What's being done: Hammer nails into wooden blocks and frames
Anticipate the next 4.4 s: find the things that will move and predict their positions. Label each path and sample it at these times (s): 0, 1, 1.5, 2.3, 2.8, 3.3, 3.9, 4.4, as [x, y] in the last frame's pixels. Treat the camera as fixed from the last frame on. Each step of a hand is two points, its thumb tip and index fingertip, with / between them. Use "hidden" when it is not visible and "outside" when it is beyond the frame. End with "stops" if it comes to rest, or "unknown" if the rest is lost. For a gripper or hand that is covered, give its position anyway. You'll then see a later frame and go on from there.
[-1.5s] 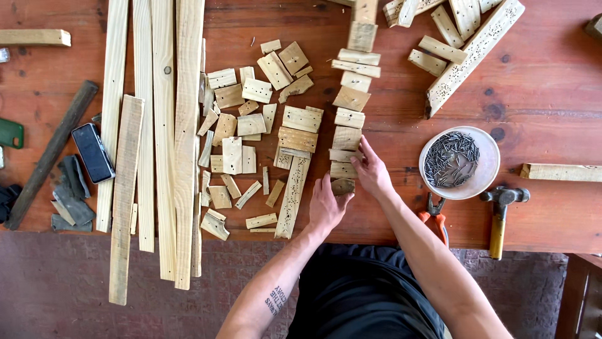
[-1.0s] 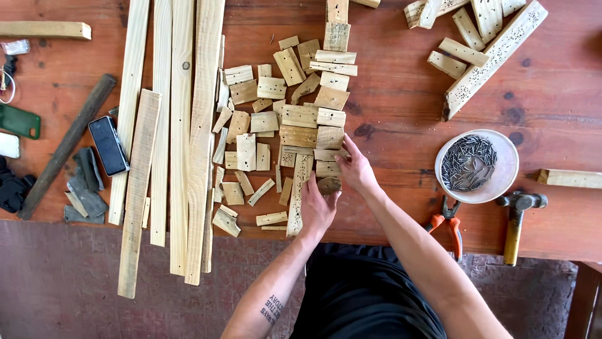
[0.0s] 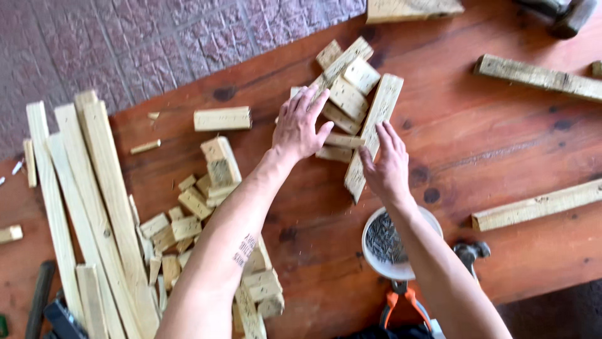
hole-riddled plank with slanted end: [374, 135] [350, 200] [343, 252] [352, 287] stops
hole-riddled straight plank: [332, 75] [295, 176] [291, 218] [298, 251] [298, 261] [297, 263] [291, 276] [290, 280]
small wooden block with holes: hidden [321, 150] [306, 209] [310, 245] [310, 245] [310, 245] [310, 245] [305, 251]
small wooden offcut: hidden hidden [288, 303] outside outside [311, 330] [306, 338] [300, 337]
left hand: [330, 125]/[328, 92] [307, 171]/[297, 150] [287, 239]/[269, 220] [296, 328]/[283, 301] outside/[297, 322] outside/[301, 328] outside/[296, 332] outside/[290, 326]
right hand: [360, 147]/[378, 122] [324, 178]/[329, 151] [318, 237]/[314, 214] [323, 279]/[315, 256] [312, 291]/[304, 273] [323, 326]/[313, 295] [319, 308]/[318, 288] [316, 267]/[302, 248]

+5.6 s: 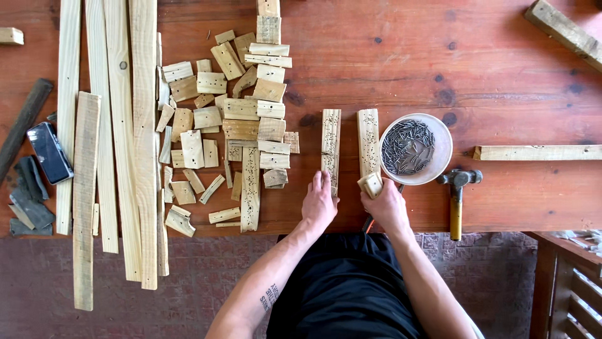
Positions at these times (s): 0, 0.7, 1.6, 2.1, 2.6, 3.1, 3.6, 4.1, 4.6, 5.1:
pale short slat with nail holes: hidden hidden [326, 167] [324, 168] [314, 166] [352, 123] [357, 116] stops
tapered short wooden slat: hidden hidden hidden [314, 181] [315, 178] [315, 175] [323, 166] [351, 132] stops
small wooden block with holes: [371, 185] [327, 178] hidden hidden hidden hidden hidden hidden hidden hidden
small wooden offcut: [316, 191] [311, 198] [302, 172] [299, 178] [300, 171] hidden hidden hidden hidden hidden
left hand: [336, 203]/[326, 173] [306, 196]/[305, 176] [312, 184]/[307, 174] [306, 188]/[293, 174] [319, 174]/[320, 168] [313, 173]/[314, 172] [322, 166]/[323, 166] [340, 132]/[337, 129] [320, 161]/[317, 158] [314, 167]/[311, 164]
right hand: [361, 195]/[380, 181] [323, 195]/[334, 173] [308, 173]/[322, 172] [308, 169]/[324, 176] [317, 174]/[318, 159] [351, 131]/[350, 123] [364, 140]/[365, 130] [368, 133]/[368, 132] [364, 153]/[365, 147] [331, 175]/[335, 171]

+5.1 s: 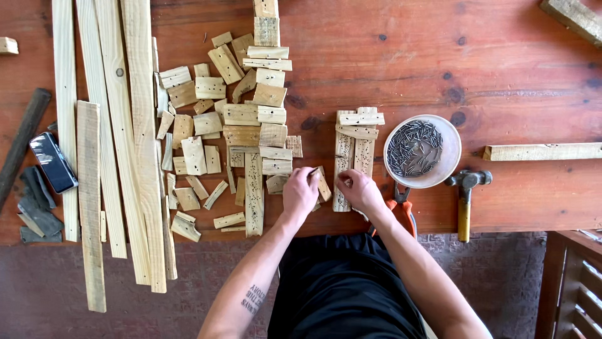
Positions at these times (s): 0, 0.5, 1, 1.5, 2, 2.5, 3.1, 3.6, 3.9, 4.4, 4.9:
orange-handled pliers: [400, 207] [400, 207] [400, 207] [400, 207] [397, 208] [442, 213] [477, 106] stops
brownish short wooden slat: [322, 184] [342, 157] [347, 152] [355, 154] [367, 154] stops
left hand: [317, 175]/[314, 171] [329, 158]/[325, 155] [349, 171]/[327, 142] [354, 175]/[341, 144] [341, 182]/[332, 164] [346, 188]/[341, 173] [362, 182]/[357, 169] [370, 159]/[368, 149] [366, 132]/[365, 122] [366, 135]/[368, 121] [356, 134]/[343, 110]
right hand: [335, 182]/[339, 176] [350, 165]/[349, 152] [357, 138]/[362, 120] [370, 152]/[375, 135] [381, 201]/[412, 199] [426, 218]/[448, 204] [467, 107]/[485, 89] [418, 142]/[416, 138] [417, 142]/[418, 140] [407, 129]/[407, 126] [374, 119]/[374, 114]

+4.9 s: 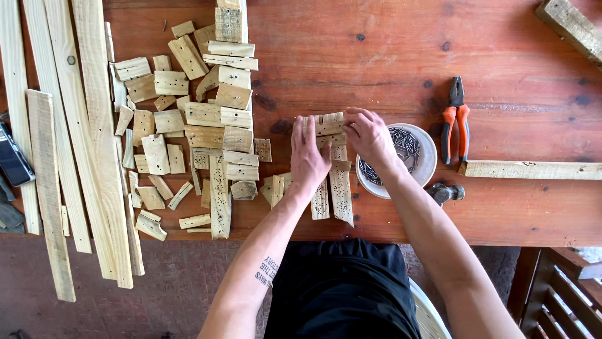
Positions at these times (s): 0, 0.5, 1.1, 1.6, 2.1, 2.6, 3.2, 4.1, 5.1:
ball-peen hammer with yellow handle: [443, 196] [443, 196] [443, 196] [443, 196] [443, 196] [443, 196] [443, 196] [418, 204] [365, 155]
hole-riddled straight plank: [320, 191] [312, 188] [314, 176] [315, 170] [320, 175] stops
left hand: [326, 142]/[312, 116] [327, 143]/[325, 122] [318, 149]/[306, 126] [315, 185]/[306, 158] [329, 140]/[328, 120] [335, 137]/[336, 123] [343, 134]/[339, 134] [343, 133]/[338, 136] [337, 135]/[334, 126]
right hand: [346, 127]/[346, 123] [349, 132]/[348, 127] [346, 132]/[346, 128] [345, 131]/[344, 127] [347, 133]/[346, 129] [346, 133]/[343, 130] [354, 140]/[348, 128] [420, 197]/[409, 198] [361, 152]/[353, 166]

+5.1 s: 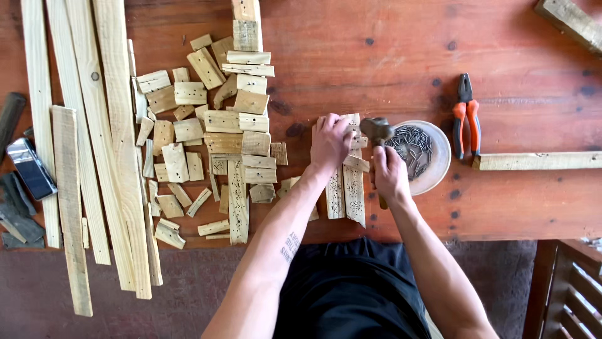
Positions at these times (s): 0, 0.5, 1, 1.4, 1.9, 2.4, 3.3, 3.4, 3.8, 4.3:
ball-peen hammer with yellow handle: [380, 153] [365, 155] [372, 164] [442, 204] [478, 208] [465, 203] [469, 207] stops
pale short slat with nail holes: [337, 130] [335, 131] [338, 130] [336, 130] [354, 126] stops
left hand: [351, 135]/[347, 126] [350, 137]/[345, 125] [350, 137]/[345, 126] [352, 135]/[354, 132] [392, 164]/[393, 166] [390, 164]/[394, 164] [401, 172]/[404, 168] [404, 175]/[407, 172] stops
right hand: [378, 148]/[371, 162] [364, 148]/[363, 159] [370, 155]/[369, 166] [441, 194]/[430, 199] [460, 206]/[454, 213] [440, 204]/[451, 202] stops

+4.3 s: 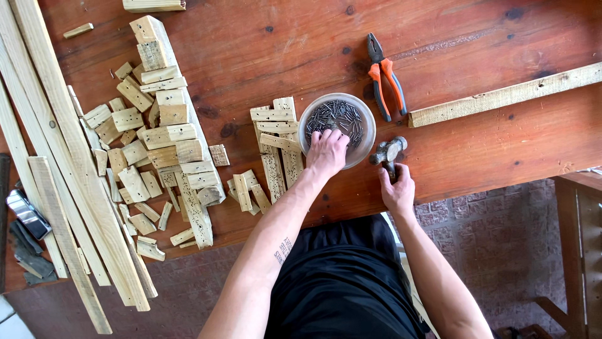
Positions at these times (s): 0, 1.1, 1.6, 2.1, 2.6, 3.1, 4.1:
left hand: [344, 150]/[343, 146] [337, 126]/[338, 119] [336, 123]/[342, 117] [337, 123]/[335, 121] [314, 123]/[316, 111] [254, 109]/[255, 108] [237, 131]/[240, 132]

